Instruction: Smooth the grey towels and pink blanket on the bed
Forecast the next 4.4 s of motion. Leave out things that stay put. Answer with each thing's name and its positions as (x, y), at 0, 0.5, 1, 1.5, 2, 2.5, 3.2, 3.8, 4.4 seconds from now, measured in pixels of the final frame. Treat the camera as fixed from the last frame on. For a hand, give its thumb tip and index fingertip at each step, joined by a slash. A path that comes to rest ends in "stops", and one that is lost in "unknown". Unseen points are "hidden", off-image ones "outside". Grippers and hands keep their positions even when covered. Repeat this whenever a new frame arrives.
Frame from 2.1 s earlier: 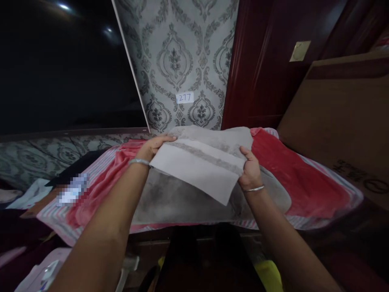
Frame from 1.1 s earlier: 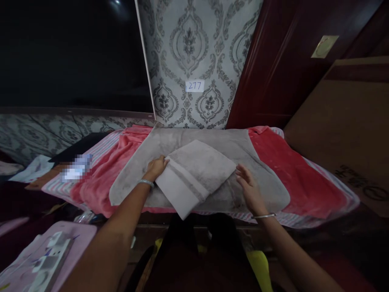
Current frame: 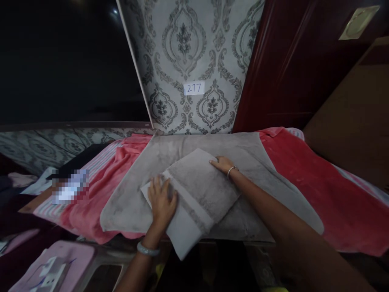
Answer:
folded grey towel with striped border: (193, 195) (196, 191) (206, 186) (210, 199) stops
left hand: (173, 192)/(168, 181) (160, 208)/(161, 204) (161, 181)/(160, 175) (178, 172)/(176, 161) (188, 178)/(186, 167) (189, 177)/(186, 167) (190, 177)/(186, 167) (188, 196)/(185, 182) (185, 197)/(182, 183)
right hand: (209, 162)/(213, 161) (206, 160)/(208, 156) (238, 161)/(239, 157) (205, 165)/(204, 155) (218, 170)/(218, 162) (196, 188)/(197, 174) (244, 198)/(246, 184) (239, 219)/(241, 200) (185, 196)/(184, 182)

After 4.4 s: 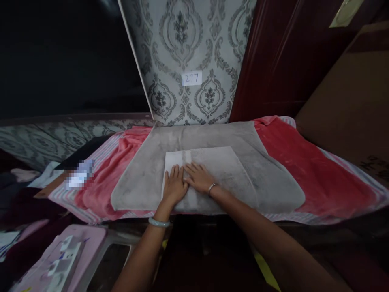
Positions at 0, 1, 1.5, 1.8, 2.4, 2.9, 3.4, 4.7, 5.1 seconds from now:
folded grey towel with striped border: (207, 177) (207, 177) (207, 177) (206, 180) (209, 172) (210, 165) (212, 161) (197, 174) (196, 177)
left hand: (186, 179)/(182, 167) (185, 162)/(183, 154) (184, 160)/(179, 152) (171, 158)/(165, 152) (171, 160)/(169, 156) (193, 182)/(189, 176) (211, 183)/(207, 177) (188, 197)/(184, 193) (172, 188)/(170, 188)
right hand: (185, 177)/(184, 167) (213, 153)/(215, 147) (240, 173)/(239, 162) (235, 170)/(234, 173) (233, 150)/(230, 146) (212, 153)/(210, 144) (211, 166)/(209, 156) (205, 158)/(202, 150) (196, 157)/(195, 146)

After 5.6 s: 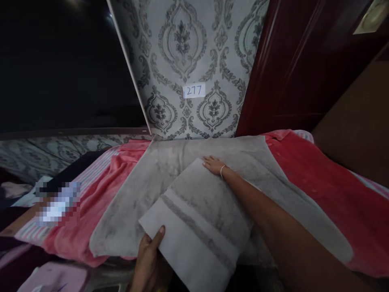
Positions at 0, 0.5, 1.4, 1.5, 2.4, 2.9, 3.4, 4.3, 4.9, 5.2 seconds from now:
folded grey towel with striped border: (198, 215) (203, 215) (203, 209) (203, 208) (203, 211) (214, 224) (226, 229) (231, 235) (275, 275) (278, 278)
left hand: (166, 225)/(161, 218) (167, 228)/(162, 220) (198, 252)/(193, 240) (197, 252)/(192, 240) (198, 252)/(194, 242) (220, 278)/(212, 257) outside outside (225, 193)/(216, 196) (234, 193)/(226, 191)
right hand: (202, 164)/(200, 159) (175, 196)/(169, 186) (214, 216)/(208, 196) (231, 195)/(227, 181) (250, 248)/(242, 227) (246, 251)/(224, 248) outside outside/(237, 277) outside outside

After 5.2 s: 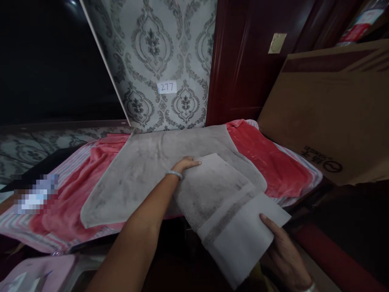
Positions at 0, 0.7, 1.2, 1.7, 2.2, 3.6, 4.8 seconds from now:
folded grey towel with striped border: (225, 207) (179, 168) (174, 178) (177, 177) stops
left hand: (200, 164)/(195, 165) (145, 153)/(142, 155) (151, 162)/(147, 156) (162, 167)/(159, 159) (185, 175)/(184, 164) (158, 162)/(153, 156) (182, 162)/(181, 154)
right hand: (258, 214)/(256, 209) (207, 153)/(208, 154) (192, 157)/(192, 149) (170, 166)/(169, 158) (188, 158)/(185, 155) (192, 154)/(191, 151) (189, 168)/(188, 161)

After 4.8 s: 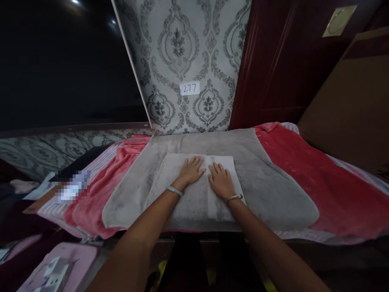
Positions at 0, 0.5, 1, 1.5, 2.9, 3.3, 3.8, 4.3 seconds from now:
folded grey towel with striped border: (196, 185) (196, 185) (196, 185) (197, 187) (191, 204) (192, 204) (188, 206) (217, 191)
left hand: (202, 168)/(201, 159) (171, 158)/(166, 152) (177, 189)/(173, 177) (153, 222)/(149, 215) (174, 215)/(171, 211) (173, 218)/(171, 214) (161, 215)/(160, 209) (187, 170)/(189, 169)
right hand: (210, 175)/(208, 166) (210, 175)/(208, 166) (211, 175)/(209, 166) (209, 184)/(209, 172) (214, 165)/(213, 159) (200, 170)/(200, 170) (205, 173)/(201, 169) (244, 182)/(238, 182)

